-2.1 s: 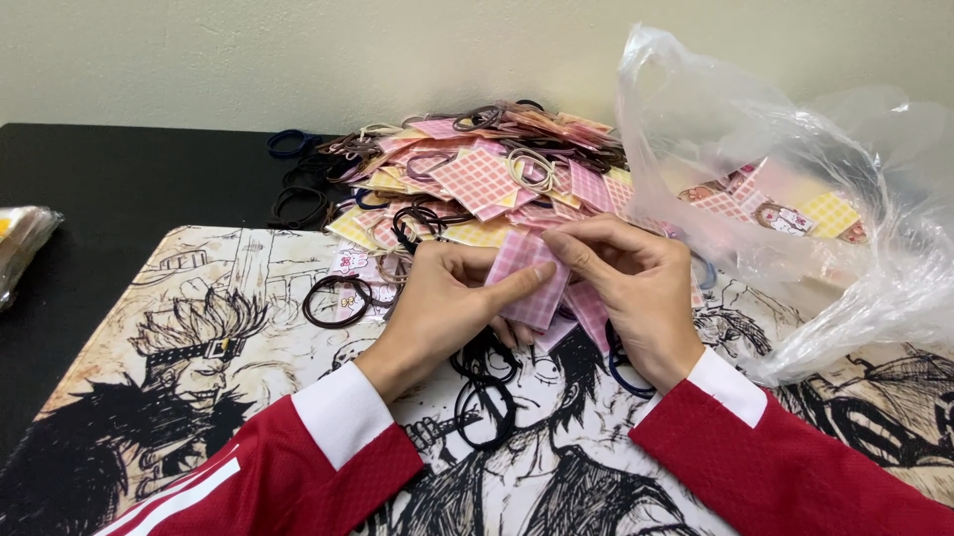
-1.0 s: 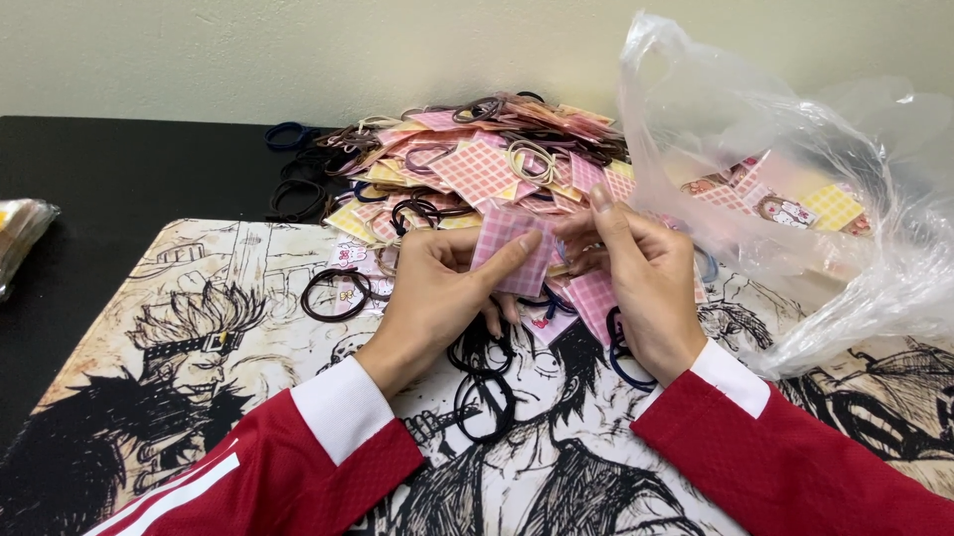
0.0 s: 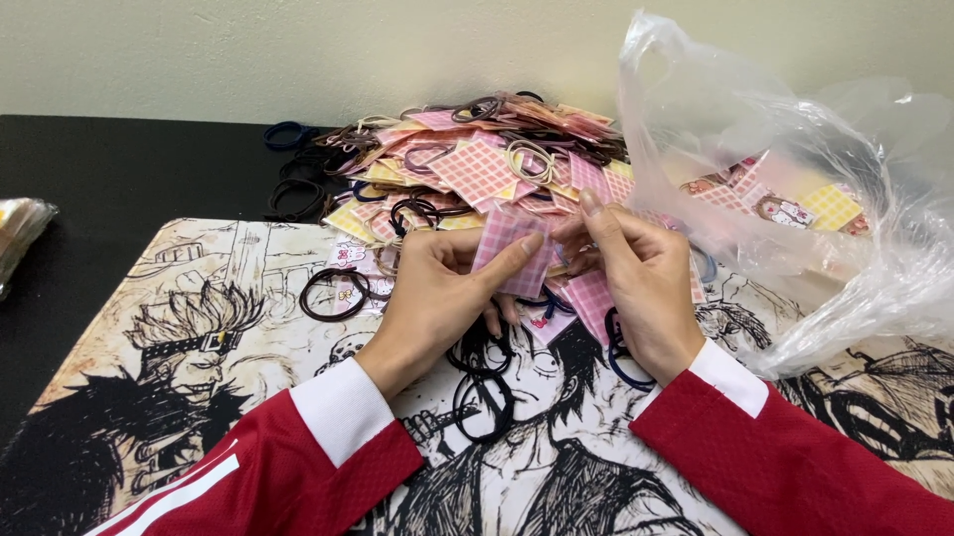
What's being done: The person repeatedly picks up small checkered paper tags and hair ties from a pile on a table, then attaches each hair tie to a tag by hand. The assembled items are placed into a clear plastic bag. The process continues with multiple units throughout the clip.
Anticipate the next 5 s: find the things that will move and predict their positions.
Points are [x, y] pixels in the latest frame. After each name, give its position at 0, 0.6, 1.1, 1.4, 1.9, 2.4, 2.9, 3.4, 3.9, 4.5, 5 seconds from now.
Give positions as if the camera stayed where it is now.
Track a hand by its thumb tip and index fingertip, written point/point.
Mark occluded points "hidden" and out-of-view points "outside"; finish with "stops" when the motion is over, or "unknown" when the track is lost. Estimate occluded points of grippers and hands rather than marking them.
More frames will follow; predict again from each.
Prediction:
left hand: [540, 241]/[544, 251] [541, 241]/[542, 256] [541, 241]/[543, 252] [541, 243]/[543, 253] [541, 247]/[544, 253] [543, 246]/[547, 257] [552, 254]/[550, 249] [548, 257]/[557, 242] [543, 254]/[555, 242] [542, 243]/[544, 237] [540, 238]/[533, 223]
right hand: [582, 197]/[551, 231] [580, 200]/[552, 233] [579, 200]/[552, 235] [589, 194]/[561, 227] [588, 195]/[562, 228] [587, 194]/[560, 228] [578, 216]/[566, 240] [571, 238]/[562, 226] [563, 241]/[558, 228] [550, 226]/[549, 220] [549, 235]/[545, 243]

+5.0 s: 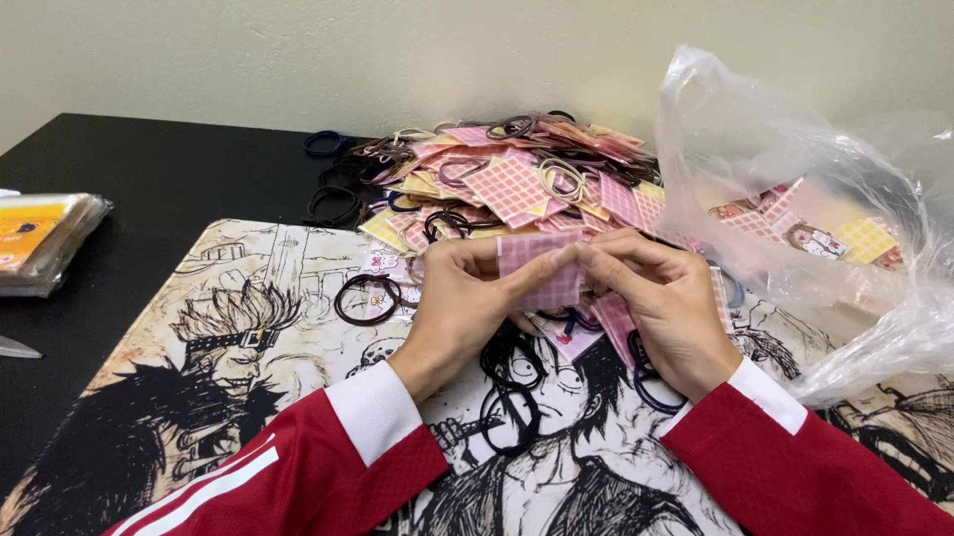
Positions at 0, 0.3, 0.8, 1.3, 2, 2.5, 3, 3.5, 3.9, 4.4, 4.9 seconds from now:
pink checkered packet with dark hair tie: [540, 270] [537, 276] [540, 282] [548, 277] [568, 234] [904, 224] [803, 237] hidden hidden hidden hidden
clear plastic bag: [820, 238] [820, 238] [820, 238] [820, 238] [820, 238] [820, 238] [820, 238] [851, 245] [864, 249] [856, 241] [844, 250]
left hand: [574, 256]/[566, 240] [566, 252]/[560, 237] [571, 257]/[563, 248] [552, 232]/[566, 240] [494, 202]/[555, 239] [511, 213]/[568, 238] stops
right hand: [581, 253]/[577, 260] [585, 247]/[578, 248] [580, 249]/[572, 250] [587, 242]/[578, 251] [615, 204]/[602, 202] [921, 159]/[909, 183] [787, 207]/[793, 216] [789, 192]/[799, 190] [763, 248]/[750, 249] [756, 200]/[763, 204] [620, 225]/[640, 244]

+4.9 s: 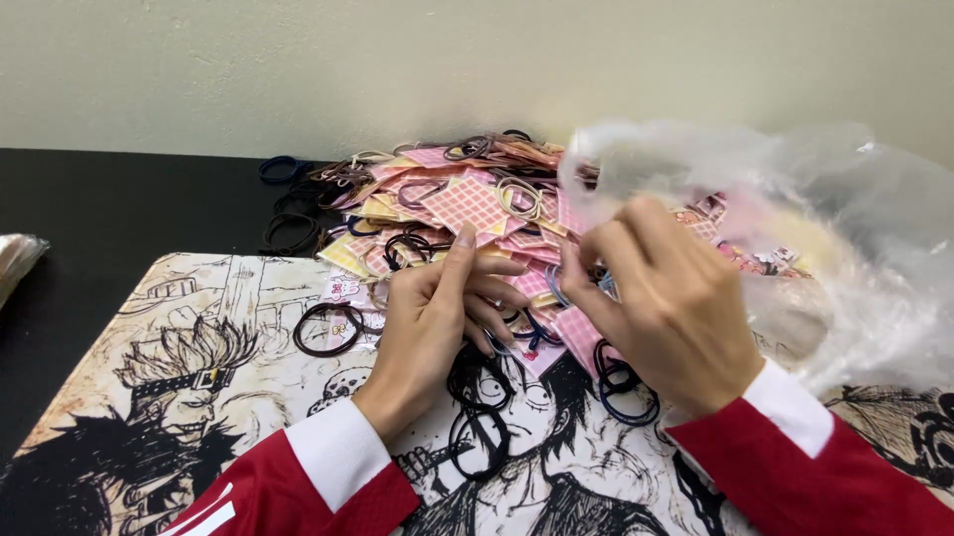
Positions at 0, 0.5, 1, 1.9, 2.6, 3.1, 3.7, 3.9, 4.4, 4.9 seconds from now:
left hand: [471, 236]/[526, 270] [467, 233]/[519, 272] [457, 230]/[513, 268] [454, 231]/[511, 277] stops
right hand: [574, 240]/[593, 259] [501, 341]/[500, 309] [517, 322]/[516, 284] [524, 312]/[517, 278] [527, 306]/[524, 280] [526, 305]/[525, 292] [526, 304]/[531, 299] [531, 298]/[537, 291] [543, 286]/[550, 287] [540, 288]/[546, 285]

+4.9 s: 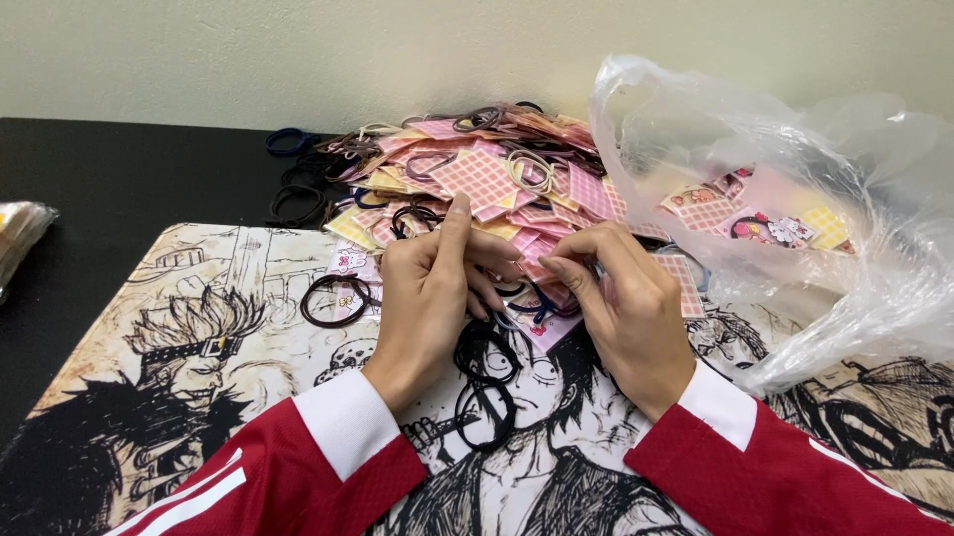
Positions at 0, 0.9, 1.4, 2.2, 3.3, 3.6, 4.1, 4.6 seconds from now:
pink checkered tag with bear print: hidden [575, 274] [535, 252] [535, 252] [547, 267] [539, 237] [550, 237] [507, 207]
light blue hair tie: hidden [583, 241] hidden hidden hidden hidden [605, 238] [645, 271]
left hand: [464, 199]/[520, 252] [477, 203]/[524, 247] [448, 198]/[501, 245] [445, 197]/[502, 252] [536, 269]/[546, 240] [519, 239]/[523, 223] [523, 235]/[522, 214] [528, 253]/[493, 198]
right hand: [550, 260]/[557, 257] [550, 270]/[559, 248] [516, 306]/[515, 259] [532, 285]/[540, 273] [558, 260]/[560, 216] [544, 268]/[545, 256] [592, 219]/[577, 217] [584, 238]/[561, 240]

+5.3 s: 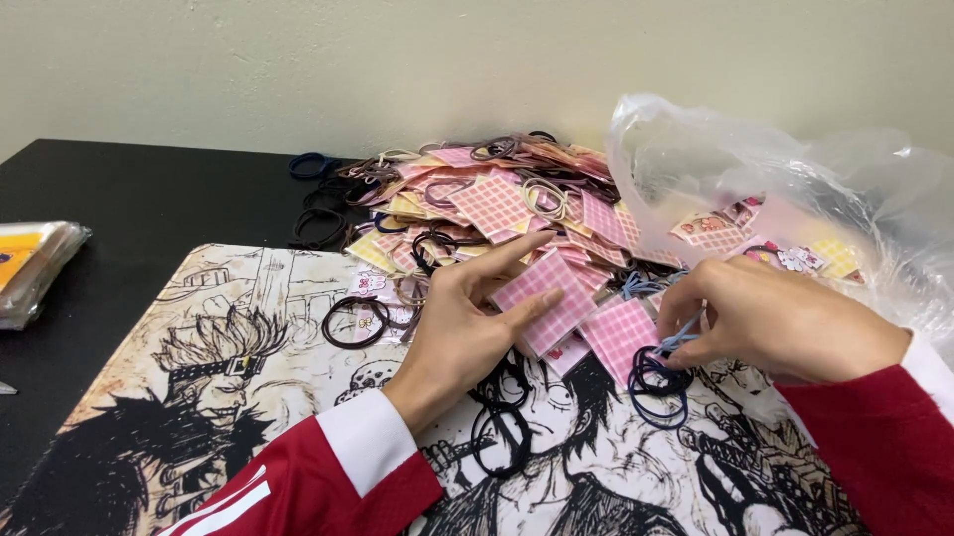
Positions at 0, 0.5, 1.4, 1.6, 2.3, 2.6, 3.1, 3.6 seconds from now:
pink checkered tag with bear print: [544, 301] [538, 287] [545, 296] [543, 294] [541, 297] [540, 292] [530, 283] [539, 293]
light blue hair tie: [678, 335] [612, 257] [576, 290] [577, 289] [583, 299] [587, 292] [585, 301] [583, 307]
left hand: [552, 305]/[546, 232] [545, 286]/[537, 255] [551, 297]/[561, 276] [549, 296]/[561, 279] [549, 300]/[553, 225] [547, 299]/[546, 223] [542, 286]/[529, 212] [539, 307]/[552, 216]
right hand: [672, 368]/[671, 347] [584, 280]/[579, 246] [568, 300]/[566, 265] [565, 300]/[565, 266] [556, 308]/[564, 276] [567, 292]/[563, 267] [556, 303]/[562, 266] [559, 298]/[561, 291]

